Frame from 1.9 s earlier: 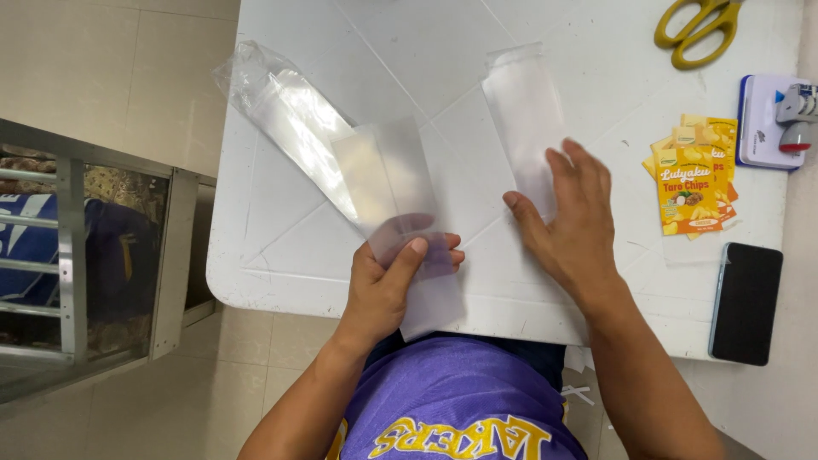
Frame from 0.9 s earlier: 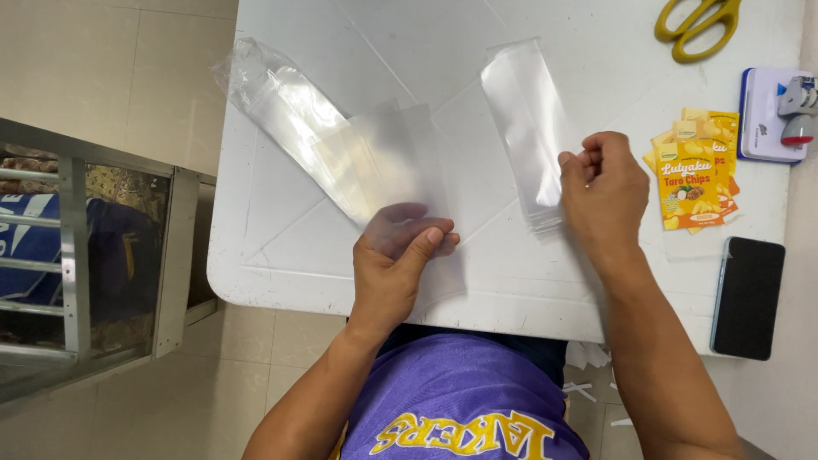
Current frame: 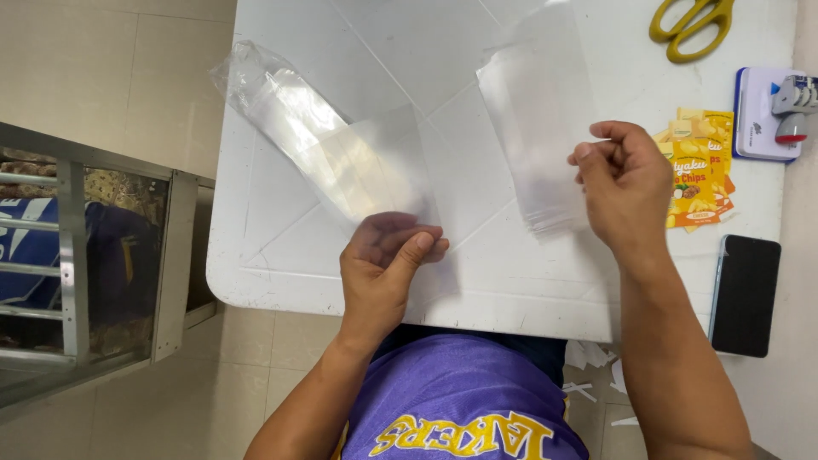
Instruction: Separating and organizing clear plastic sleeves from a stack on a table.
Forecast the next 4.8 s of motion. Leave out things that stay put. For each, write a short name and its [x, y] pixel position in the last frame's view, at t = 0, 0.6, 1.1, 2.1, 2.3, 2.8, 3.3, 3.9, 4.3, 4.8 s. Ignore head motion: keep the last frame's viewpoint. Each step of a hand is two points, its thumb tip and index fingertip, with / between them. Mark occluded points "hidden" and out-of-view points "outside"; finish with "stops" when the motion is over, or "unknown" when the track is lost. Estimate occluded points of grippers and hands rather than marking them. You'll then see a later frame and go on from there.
plastic pack of clear sleeves: [294, 128] [294, 128] [294, 128] [281, 146] [290, 143] [301, 146] [318, 138] stops
stack of clear plastic sleeves: [530, 141] [530, 141] [530, 141] [530, 141] [530, 141] [530, 141] [527, 127] [529, 138] [524, 129] [515, 128]
thin bunch of clear plastic sleeves: [390, 204] [401, 196] [521, 157] hidden hidden hidden hidden hidden hidden hidden
left hand: [427, 238]/[414, 227] [439, 226]/[435, 209] [441, 251]/[390, 203] [350, 238]/[330, 235] [344, 259]/[317, 226] [329, 244]/[298, 201] [433, 285]/[417, 252] [547, 235]/[512, 188] [542, 229]/[509, 184] [537, 236]/[508, 186]
right hand: [587, 147]/[592, 134] [473, 258]/[475, 214] [519, 231]/[516, 211] [357, 189]/[365, 152] [364, 181]/[371, 151] [369, 172]/[390, 162] [511, 164]/[540, 135] [527, 183]/[577, 147] [528, 168]/[555, 144] [523, 176]/[547, 137]

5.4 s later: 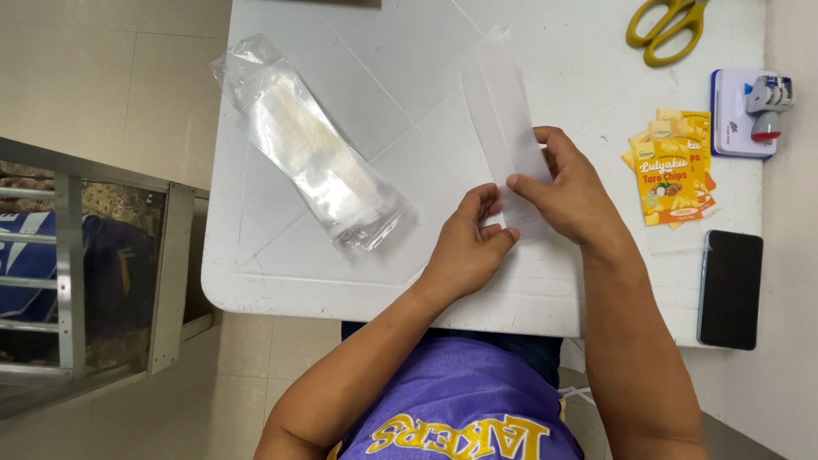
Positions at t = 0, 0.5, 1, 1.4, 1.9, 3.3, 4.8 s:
stack of clear plastic sleeves: [506, 134] [514, 152] [489, 193] [489, 206] [476, 210] [465, 214] [468, 214]
left hand: [514, 234]/[492, 189] [515, 234]/[498, 191] [495, 185]/[519, 188] [518, 212]/[500, 213] [508, 223]/[487, 211] [497, 218]/[495, 211] [517, 221]/[491, 206]
right hand: [516, 180]/[524, 140] [538, 187]/[548, 162] [520, 242]/[521, 223] [513, 231]/[528, 213] [518, 231]/[555, 187] [548, 192]/[552, 186] [512, 204]/[516, 195]

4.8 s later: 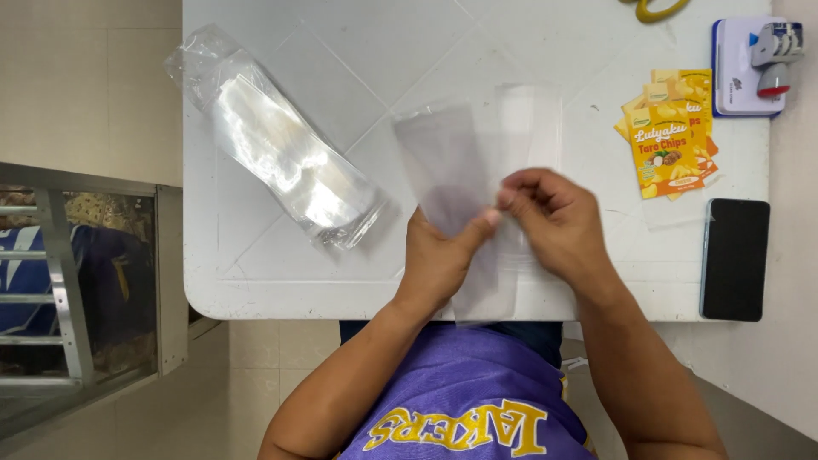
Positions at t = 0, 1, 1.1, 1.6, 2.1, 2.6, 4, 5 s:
stack of clear plastic sleeves: [450, 207] [446, 206] [438, 205] [435, 202] [439, 201] [446, 203] [524, 165] [524, 165]
left hand: [504, 210]/[477, 194] [494, 216]/[468, 197] [472, 197]/[464, 199] [478, 199]/[464, 201] [480, 208]/[462, 202] [500, 222]/[471, 202] [489, 229]/[484, 216] [387, 271]/[394, 276]
right hand: [499, 190]/[503, 180] [487, 199]/[496, 184] [506, 173]/[512, 165] [510, 177]/[516, 164] [497, 186]/[500, 178] [495, 191]/[499, 186] [500, 192]/[508, 172] [414, 241]/[411, 216]

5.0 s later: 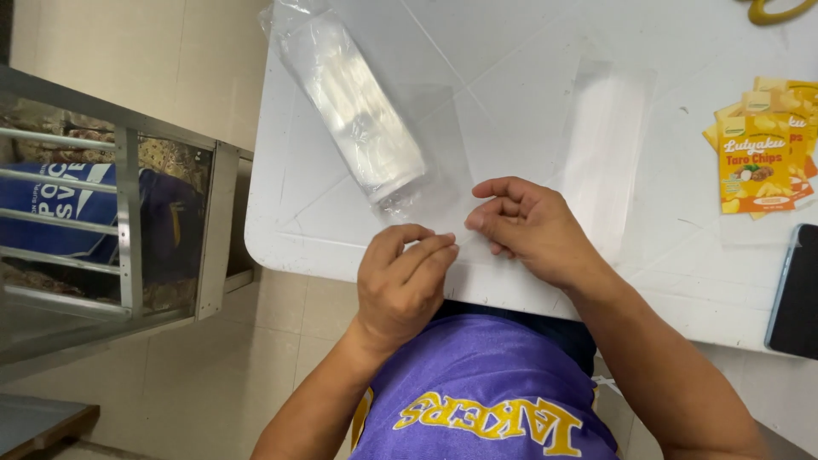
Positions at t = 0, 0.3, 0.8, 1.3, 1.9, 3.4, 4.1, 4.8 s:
stack of clear plastic sleeves: [603, 160] [603, 160] [615, 165] [616, 177] [620, 297] [649, 215] [619, 163] [593, 171]
left hand: [453, 243]/[458, 249] [490, 258]/[488, 249] [609, 230]/[567, 176] [630, 113]/[628, 48] [581, 254]/[599, 188] [555, 171]/[582, 124] [611, 153]/[601, 146] [584, 162]/[574, 147]
right hand: [476, 220]/[475, 196] [589, 191]/[599, 155] [641, 193]/[678, 174] [633, 283]/[630, 272] [617, 358]/[605, 342] [696, 282]/[693, 257] [629, 249]/[634, 223] [666, 224]/[673, 207]

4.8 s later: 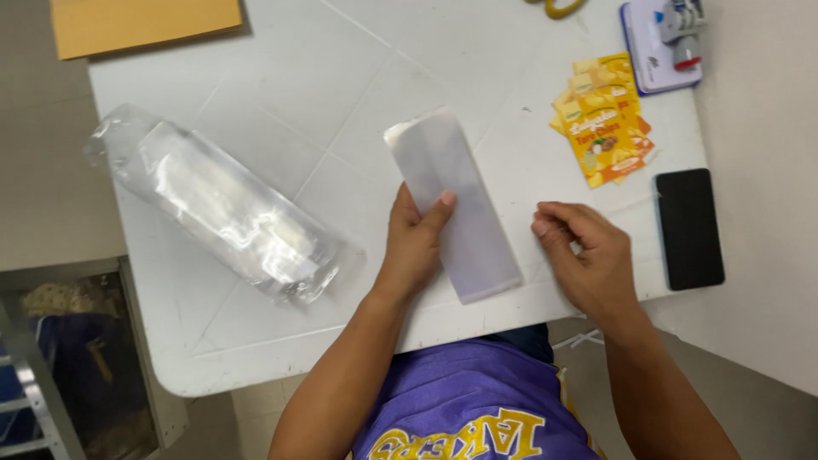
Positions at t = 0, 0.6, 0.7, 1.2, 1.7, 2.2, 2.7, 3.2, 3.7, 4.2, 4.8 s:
stack of clear plastic sleeves: [454, 204] [441, 198] [440, 201] [459, 193] [452, 190] [356, 78] [284, 33] [299, 82] stops
single clear plastic sleeve: hidden hidden hidden hidden hidden hidden hidden hidden [289, 233] [279, 207] [312, 217]
left hand: [450, 192]/[441, 177] [442, 188]/[434, 182] [442, 190]/[437, 180] [451, 200]/[439, 169] [434, 203]/[429, 168] [394, 278]/[380, 235] [294, 327]/[296, 302] [250, 326]/[201, 298] [293, 304]/[201, 271] [281, 296]/[214, 267] [256, 298]/[254, 291]
right hand: [538, 226]/[538, 207] [473, 235]/[471, 201] [473, 237]/[469, 203] [481, 227]/[476, 194] [476, 227]/[462, 198] [396, 115]/[385, 95] [326, 72]/[327, 57] [352, 148]/[369, 125] [316, 288]/[300, 276] [314, 246]/[296, 216] [385, 211]/[342, 208]

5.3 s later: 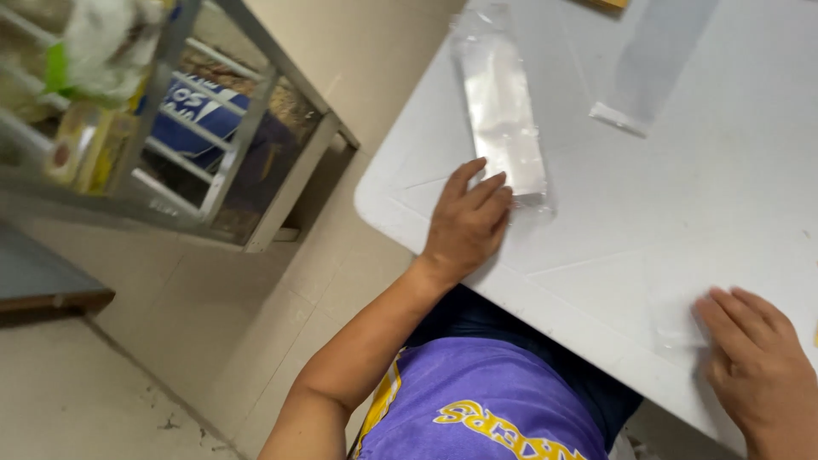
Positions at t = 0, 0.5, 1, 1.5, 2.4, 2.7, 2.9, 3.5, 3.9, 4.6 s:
bunch of clear plastic sleeves: hidden hidden hidden hidden hidden hidden [518, 138] [539, 219] [525, 293] [619, 249]
left hand: [507, 199]/[509, 192] [505, 204]/[500, 213] [527, 203]/[527, 193] [519, 205]/[485, 140] [507, 193]/[484, 134] [524, 208]/[514, 152] [522, 211]/[528, 195] [498, 210]/[488, 224] [544, 290]/[554, 309] [665, 284]/[647, 277]
right hand: [736, 332]/[703, 303] [579, 268]/[567, 244] [536, 197]/[541, 212] [535, 185]/[550, 195] [517, 198]/[507, 184] [550, 214]/[540, 205] [554, 201]/[547, 194] [568, 298]/[560, 289] [586, 400]/[589, 314] [686, 312]/[705, 288]

